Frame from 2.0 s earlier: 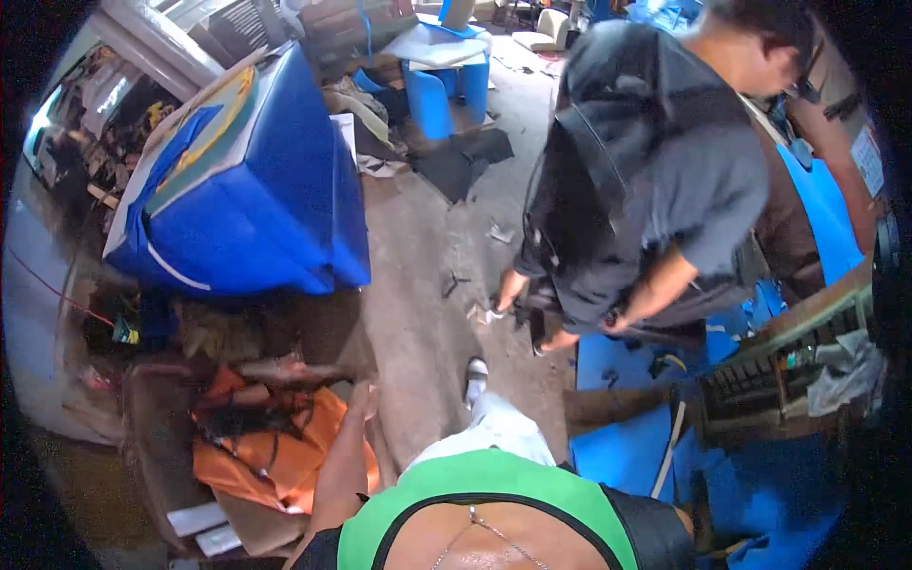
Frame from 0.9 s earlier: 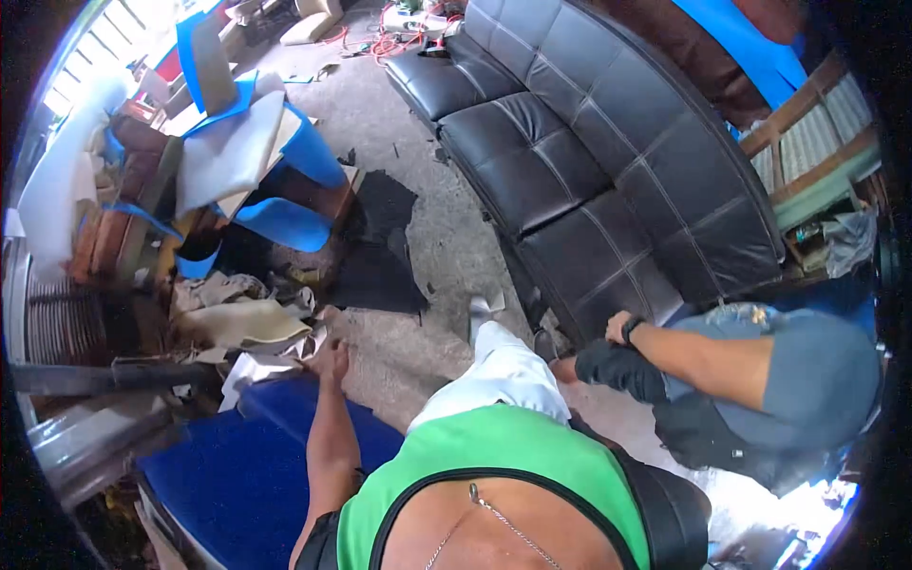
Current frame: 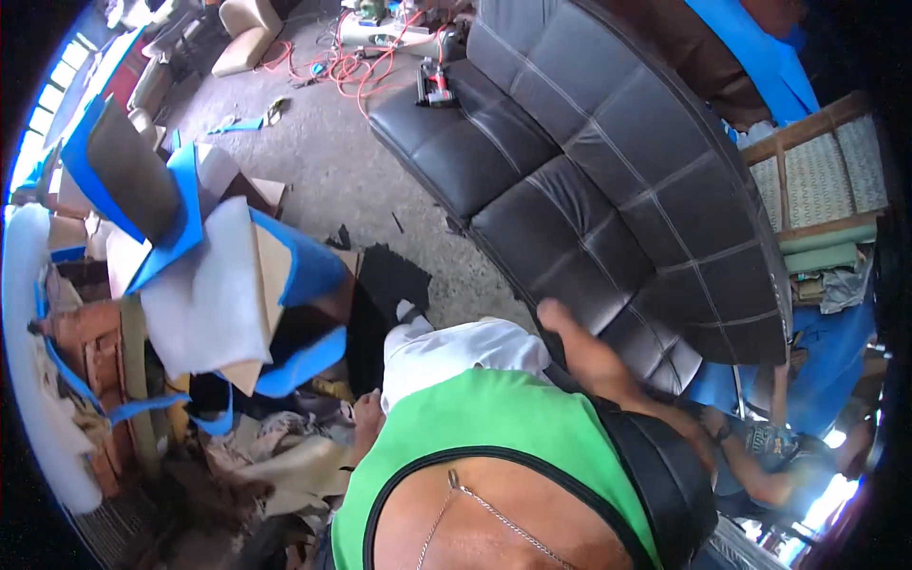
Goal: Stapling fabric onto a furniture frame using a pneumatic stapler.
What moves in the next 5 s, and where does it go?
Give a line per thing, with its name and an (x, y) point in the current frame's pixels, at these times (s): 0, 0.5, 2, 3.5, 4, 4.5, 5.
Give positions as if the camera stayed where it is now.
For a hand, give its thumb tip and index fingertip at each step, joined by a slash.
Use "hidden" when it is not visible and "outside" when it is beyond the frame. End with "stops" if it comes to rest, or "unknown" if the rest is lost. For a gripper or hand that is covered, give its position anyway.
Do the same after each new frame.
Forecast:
red and grey pneumatic stapler: (435, 87) (435, 87) (435, 87) (406, 103) (401, 91) (397, 95) (382, 100)
left hand: (367, 395)/(370, 402) (274, 258)/(278, 270) (232, 137)/(230, 140) (394, 101)/(393, 101) (390, 92)/(389, 94) (376, 93)/(378, 92) (356, 112)/(358, 114)
right hand: (523, 307)/(524, 311) (487, 279)/(492, 285) (363, 121)/(365, 129) (305, 201)/(302, 205) (407, 104)/(405, 114) (410, 114)/(403, 117) (392, 108)/(390, 108)

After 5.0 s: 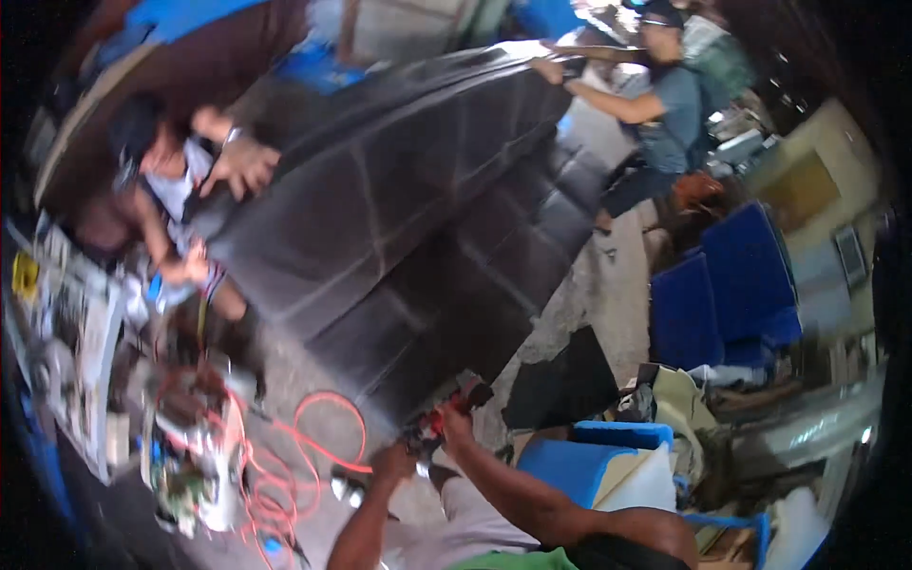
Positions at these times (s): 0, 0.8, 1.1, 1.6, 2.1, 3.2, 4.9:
red and grey pneumatic stapler: (445, 415) (489, 394) (475, 394) (476, 390) (477, 398) (644, 423) outside
orange air hose: (285, 463) (291, 487) (275, 511) (276, 522) (267, 532) (282, 477) (279, 488)
left hand: (419, 451)/(407, 450) (452, 434)/(445, 436) (445, 436)/(441, 436) (433, 414)/(430, 414) (440, 442)/(431, 440) (290, 415)/(278, 401) (249, 449)/(244, 445)
right hand: (439, 402)/(436, 405) (474, 376)/(469, 381) (471, 371)/(466, 376) (469, 368)/(463, 379) (480, 365)/(472, 373) (657, 428)/(645, 424) outside

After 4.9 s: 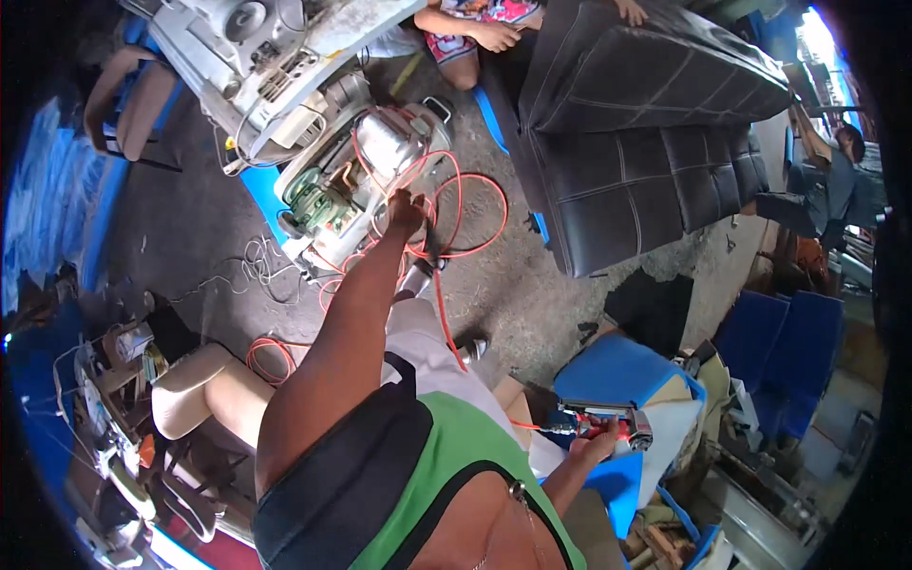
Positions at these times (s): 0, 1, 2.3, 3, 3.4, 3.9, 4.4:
red and grey pneumatic stapler: (601, 425) (577, 417) (510, 473) (391, 484) (351, 491) (325, 559) outside
orange air hose: (435, 242) (421, 211) (499, 296) (524, 388) (475, 381) (403, 444) (375, 492)
left hand: (421, 196)/(412, 193) (380, 175)/(379, 177) (520, 189)/(531, 179) (558, 346)/(558, 338) (508, 341)/(514, 328) (461, 424)/(466, 418) (433, 466)/(437, 462)
right hand: (619, 418)/(613, 413) (593, 407)/(585, 412) (511, 467)/(507, 466) (376, 490)/(381, 485) (335, 490)/(341, 486) (310, 560)/(317, 557) (339, 567)/(338, 566)

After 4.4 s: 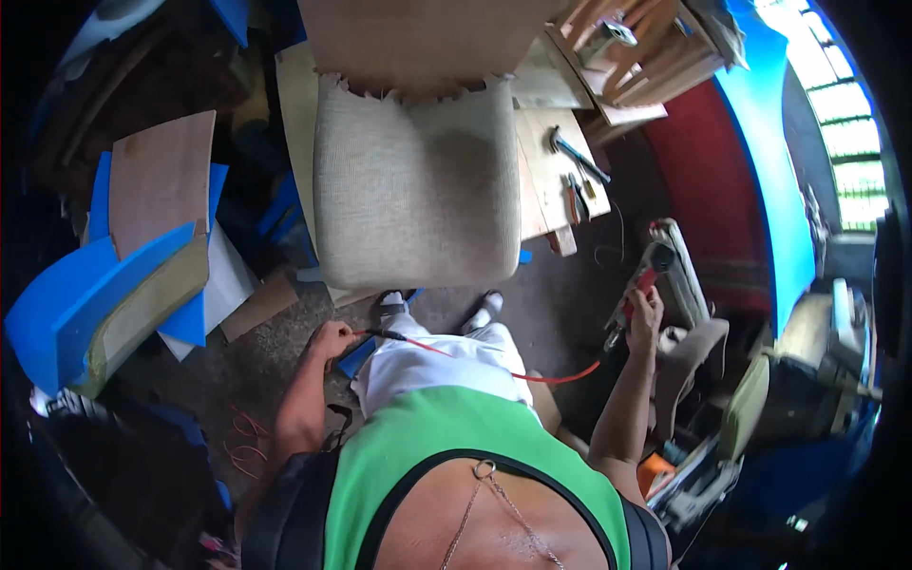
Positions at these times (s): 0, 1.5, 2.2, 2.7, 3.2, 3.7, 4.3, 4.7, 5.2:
red and grey pneumatic stapler: (641, 289) (538, 152) stops
orange air hose: (456, 356) (306, 218) stops
beige woven upholstery fabric: (418, 185) (423, 145) (419, 161) (422, 156) (420, 163) (423, 169) (423, 175) (424, 173) (414, 172)
left hand: (356, 339)/(351, 337) (449, 174)/(441, 157) (445, 133)/(438, 119) (432, 138)/(424, 123) (398, 112)/(390, 109) (401, 122)/(397, 116) (389, 120)/(390, 111) stops
right hand: (632, 286)/(632, 284) (486, 130)/(483, 125) (447, 114)/(454, 117) (440, 123)/(436, 116) (413, 133)/(412, 116) (412, 135)/(409, 122) (410, 130)/(409, 116) (403, 135)/(402, 118) (398, 130)/(402, 115)

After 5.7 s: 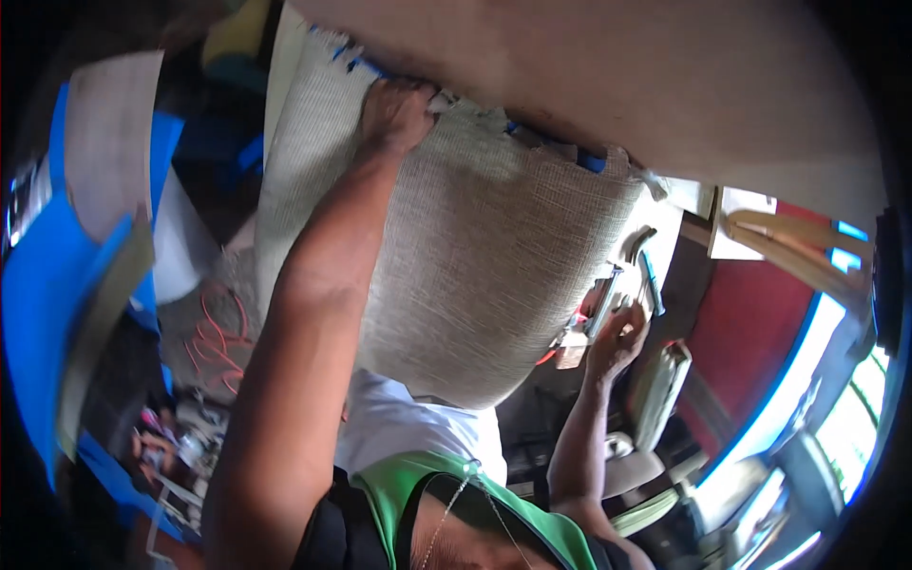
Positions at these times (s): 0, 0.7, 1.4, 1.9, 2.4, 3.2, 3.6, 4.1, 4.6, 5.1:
red and grey pneumatic stapler: (598, 299) (598, 299) (598, 299) (598, 299) (598, 299) (635, 344) (446, 129) (437, 60) (465, 115) (454, 109)
beige woven upholstery fabric: (435, 242) (428, 232) (420, 228) (424, 228) (448, 234) (439, 234) (445, 236) (432, 233) (433, 238) (424, 233)
left hand: (426, 111)/(430, 92) (421, 105)/(431, 93) (409, 102)/(405, 98) (419, 102)/(411, 100) (424, 101)/(416, 98) (420, 101)/(420, 104) (434, 102)/(434, 102) (432, 97)/(432, 93) (437, 101)/(435, 102) (435, 101)/(436, 94)
right hand: (619, 314)/(628, 299) (405, 163)/(422, 124) (396, 153)/(426, 115) (407, 139)/(433, 108) (606, 302)/(613, 295) (629, 353)/(633, 348) (466, 130)/(483, 164) (479, 115)/(498, 96) (493, 147)/(504, 109) (479, 140)/(496, 100)

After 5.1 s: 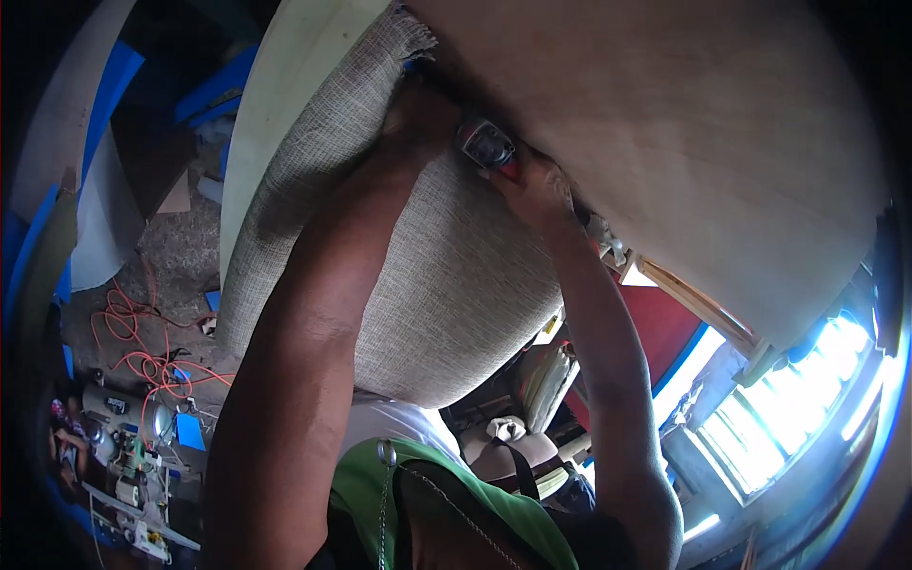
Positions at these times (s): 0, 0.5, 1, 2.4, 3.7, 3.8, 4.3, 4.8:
red and grey pneumatic stapler: (490, 150) (489, 143) (485, 135) (554, 319) (515, 292) (513, 292) (553, 318) (553, 318)
left hand: (447, 114)/(444, 103) (451, 107)/(447, 97) (444, 113)/(436, 105) (434, 106)/(426, 93) (411, 111)/(389, 79) (410, 113)/(394, 79) (409, 116)/(413, 82) (421, 100)/(427, 84)
right hand: (485, 174)/(508, 137) (484, 166)/(507, 140) (485, 164)/(507, 143) (535, 323)/(546, 318) (491, 298)/(518, 287) (493, 300)/(518, 286) (486, 312)/(505, 296) (437, 198)/(448, 180)

